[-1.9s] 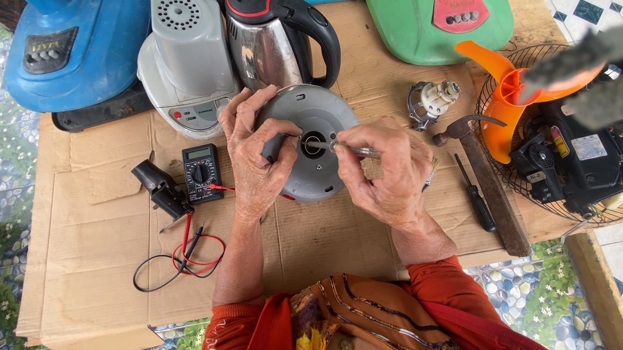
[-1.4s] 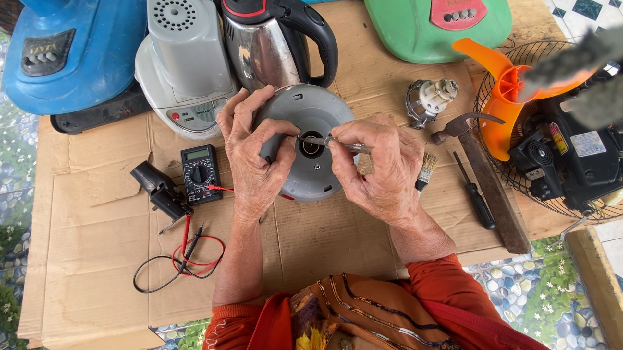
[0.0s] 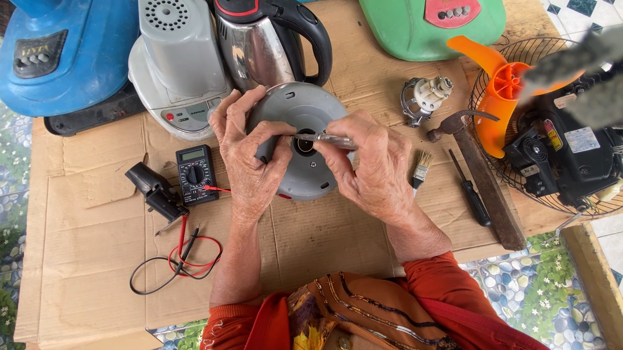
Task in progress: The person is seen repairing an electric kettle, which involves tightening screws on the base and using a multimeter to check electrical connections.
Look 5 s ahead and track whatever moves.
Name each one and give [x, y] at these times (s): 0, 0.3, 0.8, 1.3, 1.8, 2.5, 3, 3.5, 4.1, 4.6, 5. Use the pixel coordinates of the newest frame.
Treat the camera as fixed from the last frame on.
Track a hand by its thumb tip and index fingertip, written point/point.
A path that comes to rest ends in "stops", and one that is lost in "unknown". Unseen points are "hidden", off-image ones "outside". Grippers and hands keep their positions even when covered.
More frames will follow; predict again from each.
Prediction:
thin clear-handled tester screwdriver: [324, 138] [320, 140] [323, 143] [326, 144] [329, 136] [325, 143] [336, 137] [422, 127] [391, 183] [375, 174] [375, 174]
black-handled screwdriver: [469, 189] [469, 189] [469, 189] [469, 189] [469, 189] [469, 189] [469, 189] [469, 189] [469, 189] [469, 189] [450, 166]
right hand: [320, 143]/[333, 129] [322, 142]/[320, 140] [321, 146]/[324, 139] [317, 147]/[330, 137] [317, 131]/[340, 127] [324, 146]/[335, 140] [330, 134]/[341, 129] [425, 126]/[429, 121] [411, 177]/[407, 171] [456, 181]/[455, 157] [462, 186]/[459, 163]

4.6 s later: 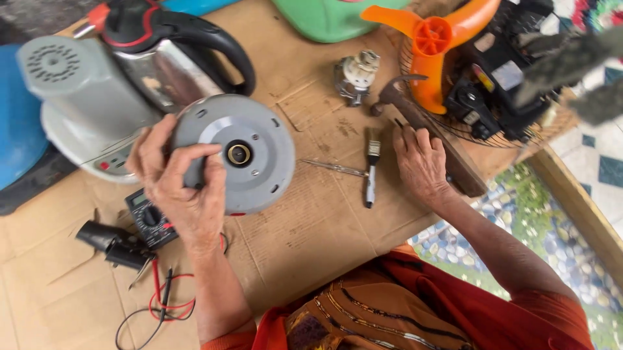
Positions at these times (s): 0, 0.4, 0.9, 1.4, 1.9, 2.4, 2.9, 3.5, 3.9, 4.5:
pink electric kettle with gray base: [236, 155] [234, 152] [233, 153] [221, 155] [180, 161] [177, 157] [183, 155] [190, 148] [196, 146] [195, 144]
black-handled screwdriver: [400, 124] [398, 137] [407, 135] [248, 74] [169, 107] [144, 125] [141, 125] [143, 107] [149, 107] [177, 101]
left hand: [211, 150]/[217, 147] [210, 152]/[217, 147] [208, 153]/[215, 147] [194, 154]/[201, 151] [144, 169]/[151, 149] [129, 181]/[106, 150] [136, 173]/[120, 144] [144, 164]/[127, 137] [150, 162]/[130, 135] [148, 160]/[128, 133]
right hand: [407, 149]/[400, 127] [415, 152]/[405, 132] [411, 145]/[414, 131] [236, 107]/[223, 63] [156, 135]/[150, 107] [134, 149]/[118, 135] [131, 149]/[116, 130] [127, 131]/[119, 113] [125, 130]/[128, 106] [152, 127]/[156, 108]

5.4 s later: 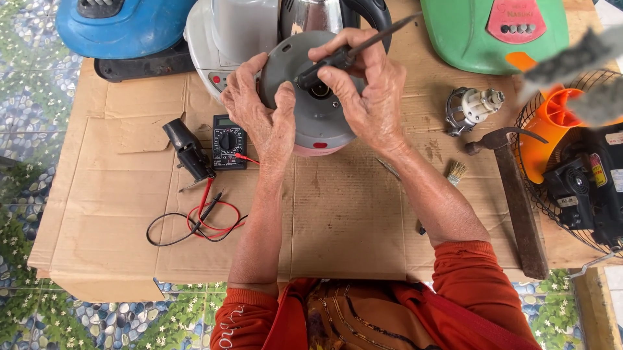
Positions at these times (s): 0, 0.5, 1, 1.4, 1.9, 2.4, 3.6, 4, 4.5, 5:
pink electric kettle with gray base: [314, 92] [308, 92] [306, 90] [309, 90] [318, 88] [324, 87] [330, 87] stops
black-handled screwdriver: [346, 55] [335, 59] [327, 48] [324, 33] [366, 28] [335, 43] [391, 24] [369, 40] [401, 31] [389, 31]
left hand: [286, 85]/[267, 62] [279, 88]/[260, 63] [276, 90]/[256, 64] [275, 86]/[257, 64] [276, 92]/[265, 60] [284, 87]/[273, 56] [291, 86]/[285, 53] stops
right hand: [318, 65]/[325, 53] [305, 68]/[318, 50] [299, 62]/[307, 45] [306, 46]/[306, 36] [336, 38]/[345, 22] [311, 53]/[320, 43] [362, 32]/[368, 17] [336, 53]/[333, 45] [367, 39]/[376, 23] [359, 37]/[366, 26]

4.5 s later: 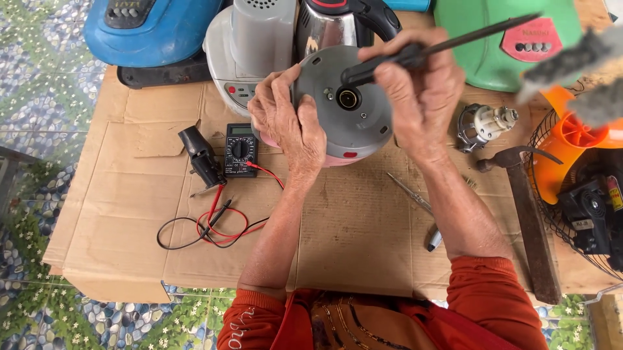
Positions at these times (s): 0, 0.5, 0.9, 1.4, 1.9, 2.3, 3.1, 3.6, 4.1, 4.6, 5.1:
pink electric kettle with gray base: [344, 102] [344, 103] [348, 102] [349, 101] [354, 100] [356, 108] [360, 120] [347, 111] [312, 101] stops
black-handled screwdriver: [417, 54] [405, 53] [442, 39] [509, 42] [427, 60] [407, 80] [413, 141] [394, 142] [378, 115] [359, 108] [370, 78]
left hand: [306, 101]/[302, 70] [307, 101]/[303, 70] [308, 101]/[308, 69] [308, 98]/[309, 67] [321, 97]/[303, 71] [323, 106]/[304, 89] [355, 180]/[305, 99] [340, 167]/[288, 110] [306, 159]/[263, 129] stops
right hand: [383, 60]/[392, 45] [375, 58]/[382, 47] [404, 42]/[406, 30] [465, 39]/[519, 3] [388, 66]/[393, 53] [377, 87]/[380, 82] [393, 152]/[388, 127] [394, 156]/[400, 130] [375, 123]/[371, 91] [360, 114]/[344, 89] [379, 80]/[362, 58]

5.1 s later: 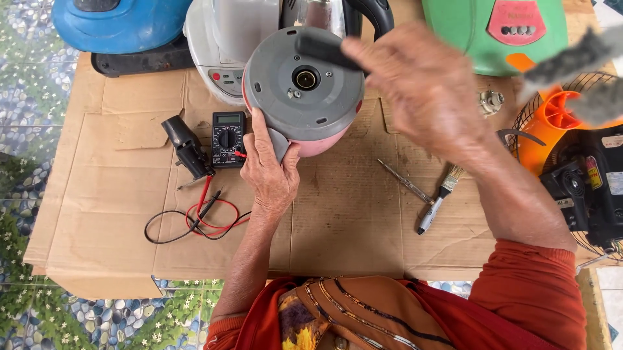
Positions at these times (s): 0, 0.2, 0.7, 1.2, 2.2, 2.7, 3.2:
pink electric kettle with gray base: [304, 86] [304, 84] [305, 85] [307, 86] [316, 82] [304, 86] [300, 90]
black-handled screwdriver: [358, 58] [373, 30] [343, 97] [388, 55] [488, 191] stops
claw hammer with wooden handle: [506, 139] [506, 139] [506, 139] [506, 139] [506, 139] [506, 139] [526, 208]
left hand: [296, 147]/[254, 115] [297, 146]/[255, 113] [298, 144]/[255, 114] [299, 143]/[257, 112] [309, 143]/[266, 108] [293, 146]/[254, 118] [293, 148]/[252, 119]
right hand: [368, 62]/[349, 37] [387, 58]/[387, 9] [369, 96]/[321, 81] [404, 62]/[394, 36] [480, 198]/[492, 187] [502, 238]/[537, 225] [495, 218]/[493, 216]

